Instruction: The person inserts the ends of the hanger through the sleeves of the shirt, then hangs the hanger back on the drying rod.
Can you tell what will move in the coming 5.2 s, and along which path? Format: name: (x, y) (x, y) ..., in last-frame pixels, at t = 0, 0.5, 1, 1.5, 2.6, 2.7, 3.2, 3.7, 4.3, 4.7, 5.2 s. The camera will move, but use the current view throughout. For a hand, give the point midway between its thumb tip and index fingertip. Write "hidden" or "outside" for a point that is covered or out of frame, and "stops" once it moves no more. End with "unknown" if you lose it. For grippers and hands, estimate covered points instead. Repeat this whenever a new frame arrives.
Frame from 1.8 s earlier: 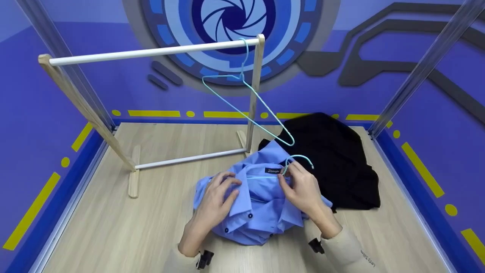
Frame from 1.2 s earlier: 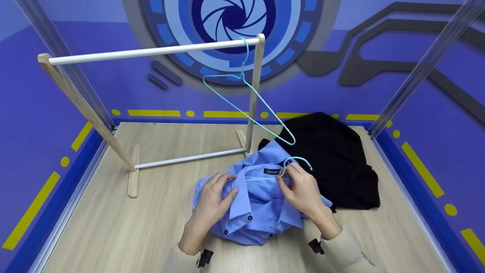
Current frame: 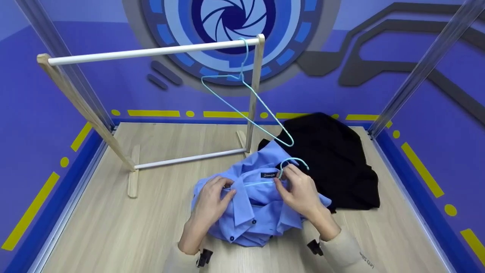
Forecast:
left hand: (238, 190) (240, 191) (241, 191) (241, 192) (237, 193) (237, 193) (235, 193) (234, 193) (234, 195) (231, 198) (229, 201)
right hand: (280, 182) (279, 183) (279, 183) (279, 183) (284, 185) (284, 185) (291, 182) (291, 188) stops

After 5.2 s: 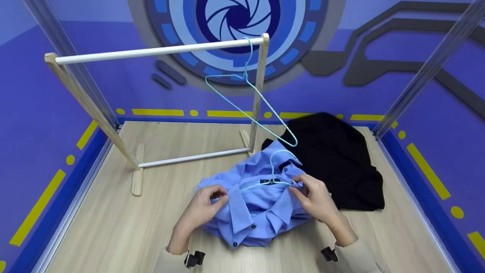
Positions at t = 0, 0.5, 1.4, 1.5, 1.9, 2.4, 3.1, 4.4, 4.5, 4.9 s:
blue button-up shirt: (258, 202) (257, 201) (257, 199) (256, 199) (255, 197) (253, 195) (250, 194) (245, 189) stops
light blue wire hanger: (272, 180) (270, 180) (258, 171) (256, 171) (249, 166) (240, 160) (231, 154) (213, 146) (211, 145) (208, 145)
left hand: (232, 200) (228, 201) (221, 196) (220, 196) (214, 194) (208, 193) (203, 191) (194, 187) stops
right hand: (292, 188) (292, 187) (302, 181) (303, 180) (308, 174) (304, 175) (295, 188) (291, 194) stops

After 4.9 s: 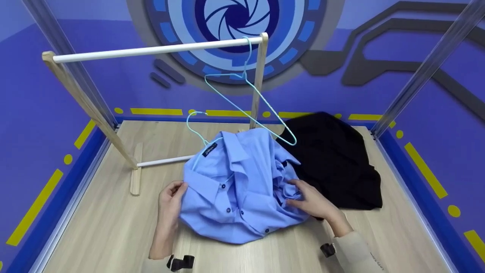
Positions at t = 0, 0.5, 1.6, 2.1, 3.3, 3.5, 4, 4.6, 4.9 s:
blue button-up shirt: (242, 187) (239, 187) (235, 188) (230, 187) (222, 177) (220, 176) (218, 172) (213, 169) (211, 167)
light blue wire hanger: (207, 144) (203, 145) (194, 148) (187, 147) (173, 138) (172, 136) (170, 131) (164, 126) (159, 125)
left hand: (190, 186) (188, 187) (179, 192) (173, 192) (161, 187) (160, 186) (154, 182) (148, 179) (145, 179)
right hand: (289, 193) (288, 194) (287, 195) (286, 195) (286, 195) (286, 195) (286, 198) (286, 203) (285, 203)

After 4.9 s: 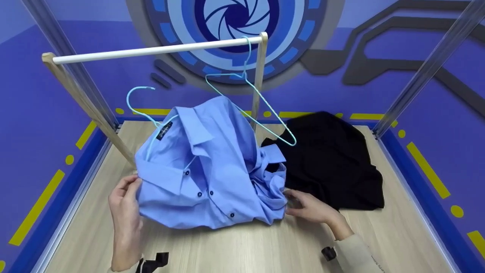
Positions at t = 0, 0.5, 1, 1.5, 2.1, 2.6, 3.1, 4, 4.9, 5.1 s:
blue button-up shirt: (211, 167) (207, 167) (205, 166) (203, 161) (200, 153) (198, 150) stops
light blue wire hanger: (159, 125) (155, 126) (154, 125) (153, 119) (151, 108) (151, 102) (153, 94) stops
left hand: (145, 180) (140, 182) (138, 181) (136, 175) (133, 166) (133, 160) (135, 153) stops
right hand: (286, 203) (285, 202) (281, 203) (278, 203) (277, 204) (283, 212) (290, 215) unknown

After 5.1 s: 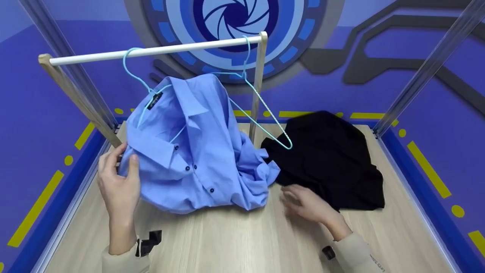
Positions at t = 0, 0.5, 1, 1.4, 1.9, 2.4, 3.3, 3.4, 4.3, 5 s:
blue button-up shirt: (197, 146) (195, 146) (195, 146) (195, 146) (195, 146) (195, 146) (193, 145) (194, 144) (192, 143) (186, 140)
left hand: (135, 153) (138, 156) (169, 164) (204, 175) (239, 190) (256, 203) (265, 210) (265, 210) (269, 208) (256, 201)
right hand: (287, 200) (304, 181) (307, 187) (307, 190) (307, 192) (306, 194) stops

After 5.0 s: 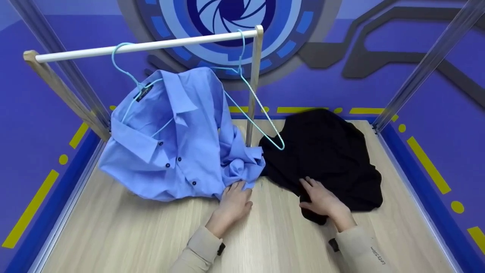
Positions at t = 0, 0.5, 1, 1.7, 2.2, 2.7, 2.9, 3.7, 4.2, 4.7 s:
blue button-up shirt: (182, 138) (175, 137) stops
black garment: (324, 160) (322, 161) (317, 163) (311, 166) (308, 166) (306, 168) (306, 168) (302, 170) stops
left hand: (254, 199) (247, 195) (248, 193) (254, 192) (259, 191) (263, 194) (261, 192) (254, 179) (253, 181) (249, 184)
right hand: (303, 194) (303, 195) (300, 199) (295, 204) (292, 206) (290, 209) (289, 209) (289, 212) stops

